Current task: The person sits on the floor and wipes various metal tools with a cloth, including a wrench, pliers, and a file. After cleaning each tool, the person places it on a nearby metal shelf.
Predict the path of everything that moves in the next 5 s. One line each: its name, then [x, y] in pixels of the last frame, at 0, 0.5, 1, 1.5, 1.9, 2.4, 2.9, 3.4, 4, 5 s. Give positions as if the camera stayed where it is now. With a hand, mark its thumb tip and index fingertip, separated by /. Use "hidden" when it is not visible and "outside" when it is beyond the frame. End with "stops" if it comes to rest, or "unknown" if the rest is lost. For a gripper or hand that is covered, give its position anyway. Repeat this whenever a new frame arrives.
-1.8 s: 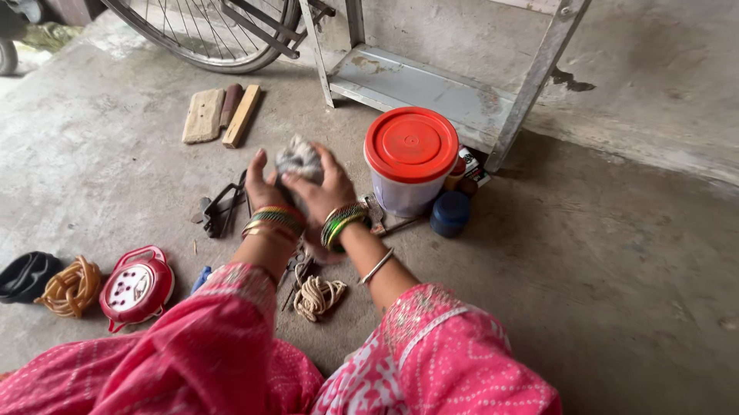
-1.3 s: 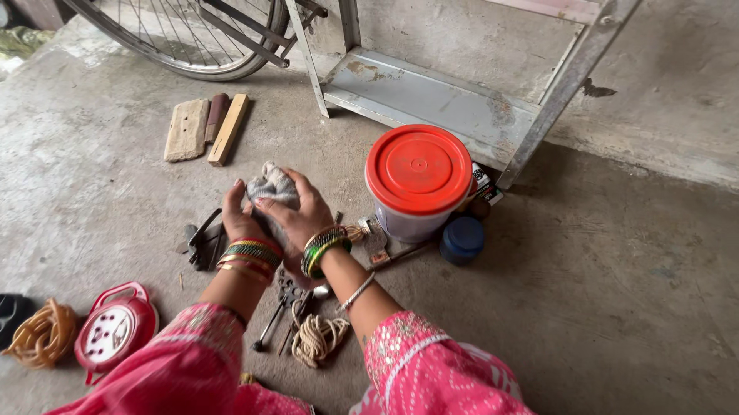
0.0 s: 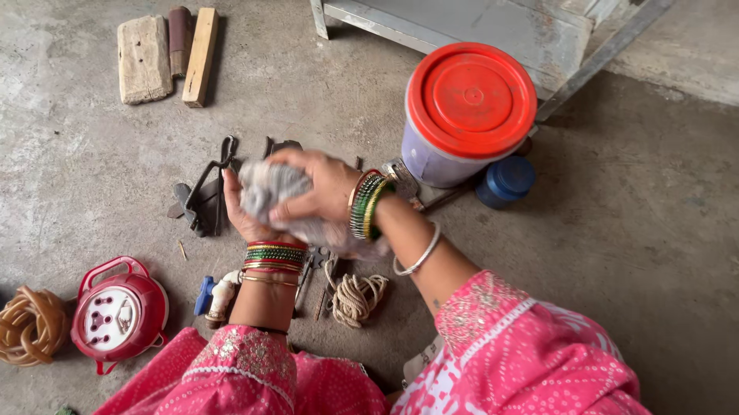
grey-white cloth rag: [277, 193] [296, 135] [293, 139] [297, 131] [316, 139] [290, 180] [345, 204] stops
dark flat metal plate with holes: hidden [283, 188] [286, 198] [291, 187] [282, 173] [300, 157] [291, 175] [302, 110] outside outside
left hand: [218, 168]/[274, 151] [211, 165]/[288, 145] [217, 177]/[290, 157] [215, 170]/[296, 149] [267, 170]/[268, 152] [259, 160]/[303, 157] [259, 167]/[294, 160] [236, 90]/[284, 83] outside outside
right hand: [273, 216]/[269, 165] [302, 183]/[293, 130] [290, 179]/[294, 127] [303, 170]/[311, 117] [322, 146]/[324, 107] [303, 225]/[279, 181] [310, 185]/[306, 175] [312, 119]/[304, 94] outside outside

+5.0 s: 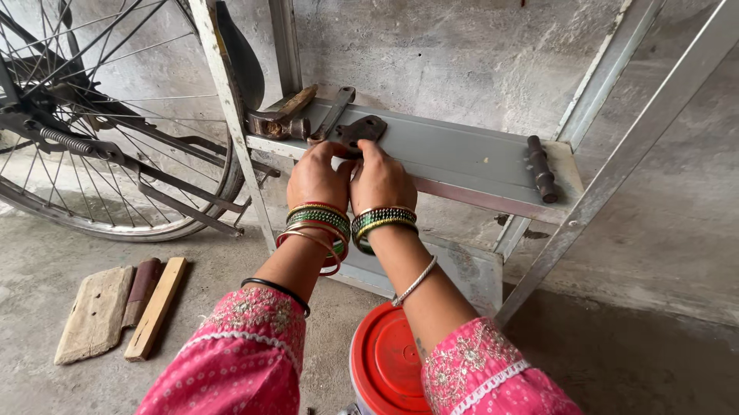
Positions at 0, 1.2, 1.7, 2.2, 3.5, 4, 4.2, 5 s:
rusty brown multi-hole spanner: outside outside outside outside [232, 408] outside outside hidden
left hand: [351, 164]/[345, 154] outside outside outside outside outside/[227, 400] outside/[211, 411] outside/[217, 401]
right hand: [360, 162]/[362, 141] outside outside outside/[301, 389] outside outside outside/[269, 388] outside

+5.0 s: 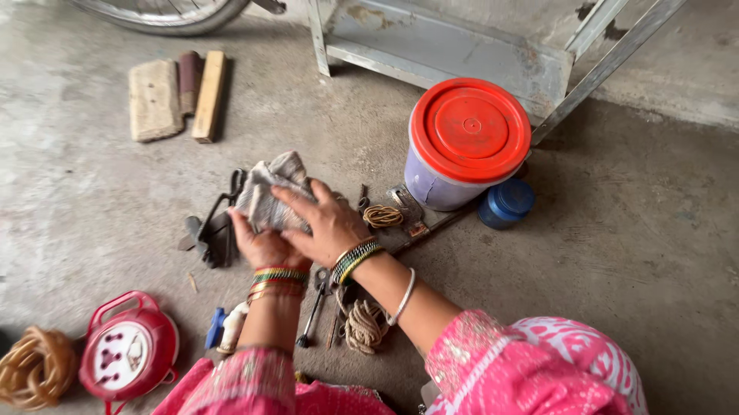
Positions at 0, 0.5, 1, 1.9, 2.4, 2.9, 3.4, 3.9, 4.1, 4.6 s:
grey-white cloth rag: [275, 193] [268, 211] [307, 179] [361, 198] [325, 209] [306, 163] [287, 215] [278, 244] [305, 194] [312, 182]
rusty brown multi-hole spanner: hidden hidden [310, 231] [286, 192] [297, 178] [294, 218] [292, 177] [293, 178] [291, 165] [312, 174]
left hand: [229, 211]/[264, 179] [217, 223]/[259, 195] [241, 212]/[310, 190] [274, 177]/[280, 166] [279, 179]/[307, 175] [234, 207]/[295, 192] [226, 207]/[287, 182] [228, 190]/[289, 167] [276, 191]/[280, 162] [288, 189]/[308, 184]
right hand: [284, 235]/[274, 184] [280, 256]/[272, 201] [318, 212]/[313, 172] [367, 206]/[344, 175] [328, 231]/[320, 197] [309, 204]/[309, 164] [310, 246]/[294, 206] [314, 265]/[284, 234] [328, 226]/[317, 191] [324, 215]/[315, 180]

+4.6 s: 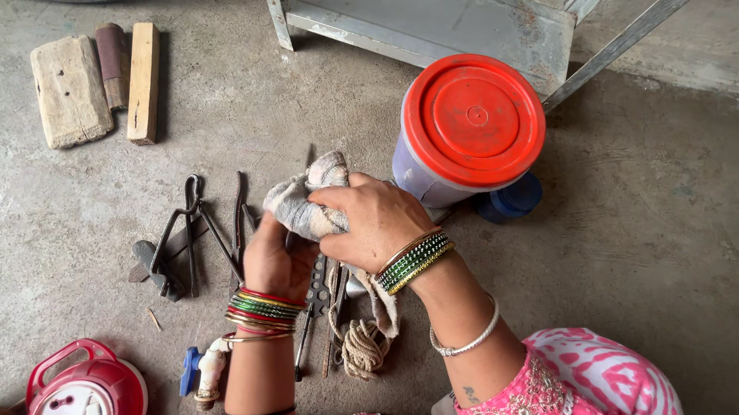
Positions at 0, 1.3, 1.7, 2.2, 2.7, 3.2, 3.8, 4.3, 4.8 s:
grey-white cloth rag: [309, 202] [306, 150] [264, 216] [274, 242] [252, 255] [315, 142] [302, 164] [316, 162] [324, 241]
rusty brown multi-hole spanner: [303, 184] [277, 226] [284, 202] [293, 173] [280, 176] [305, 223] [295, 233] [288, 224] [251, 211]
left hand: [276, 206]/[299, 196] [194, 231]/[278, 191] [188, 235]/[240, 201] [190, 225]/[269, 182] [258, 202]/[281, 178] [239, 208]/[311, 193] [205, 217]/[290, 211] [199, 217]/[292, 194] [162, 232]/[249, 179]
right hand: [331, 246]/[314, 199] [305, 222]/[302, 162] [295, 268]/[277, 216] [309, 287]/[279, 237] [299, 297]/[259, 250] [319, 202]/[315, 139] [326, 222]/[305, 174] [334, 218]/[321, 170] [356, 262]/[329, 236]

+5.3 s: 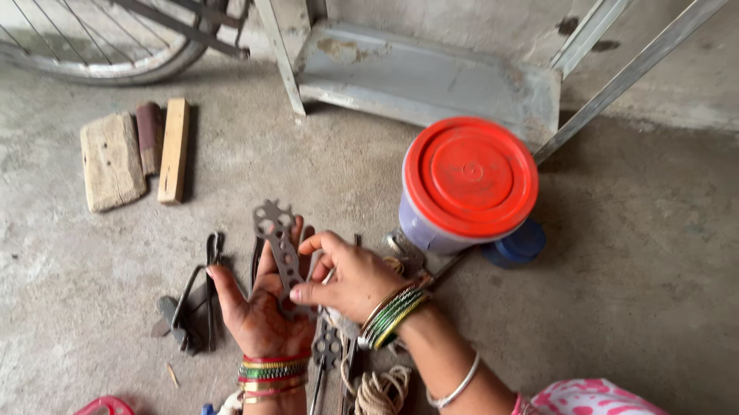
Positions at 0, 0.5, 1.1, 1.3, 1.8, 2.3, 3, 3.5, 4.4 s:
grey-white cloth rag: [346, 323] [346, 323] [346, 323] [346, 323] [346, 323] [346, 323] [346, 323] [338, 259] [332, 272]
rusty brown multi-hole spanner: [284, 256] [298, 187] outside outside outside outside hidden hidden hidden
black multi-hole spanner: [327, 344] hidden hidden hidden hidden hidden hidden hidden [319, 299]
left hand: [205, 270]/[288, 223] [291, 224]/[299, 191] [386, 2]/outside outside outside [352, 194]/[317, 150] [340, 298]/[330, 274] [330, 291]/[315, 267] [340, 301]/[312, 301]
right hand: [295, 296]/[305, 261] [313, 241]/[305, 205] outside outside outside [351, 195]/[371, 135] [342, 292]/[332, 259] [344, 313]/[327, 251] [347, 285]/[334, 247]

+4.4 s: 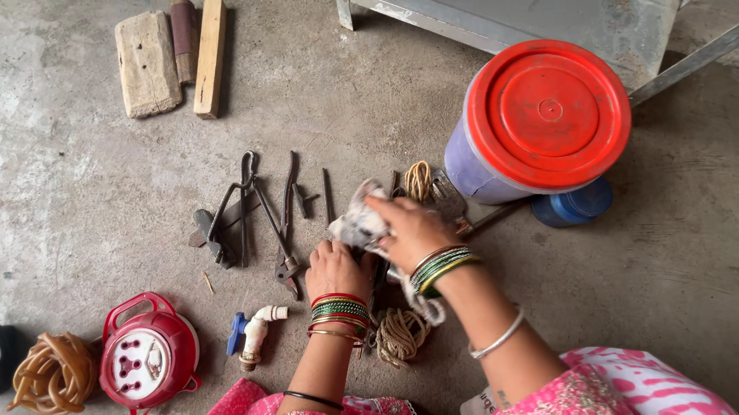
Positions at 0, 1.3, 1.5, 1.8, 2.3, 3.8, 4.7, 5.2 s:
grey-white cloth rag: [364, 225] [347, 245] [331, 243] [333, 269] [364, 210] [321, 296] [340, 228] [383, 174]
black multi-hole spanner: [352, 256] [288, 221] [288, 186] [288, 209] [299, 225] [316, 200] [315, 231] [328, 235]
left hand: [371, 256]/[342, 252] [271, 213]/[284, 193] [236, 228]/[306, 193] [229, 235]/[291, 198] [247, 229]/[298, 190] [215, 237]/[311, 189] [228, 246]/[316, 206] [295, 232]/[330, 201]
right hand: [382, 243]/[369, 201] [361, 224]/[337, 186] [321, 266]/[331, 190] [358, 317]/[326, 248] [347, 238]/[370, 150] [362, 328]/[307, 280] [375, 243]/[338, 240] [399, 213]/[397, 162]

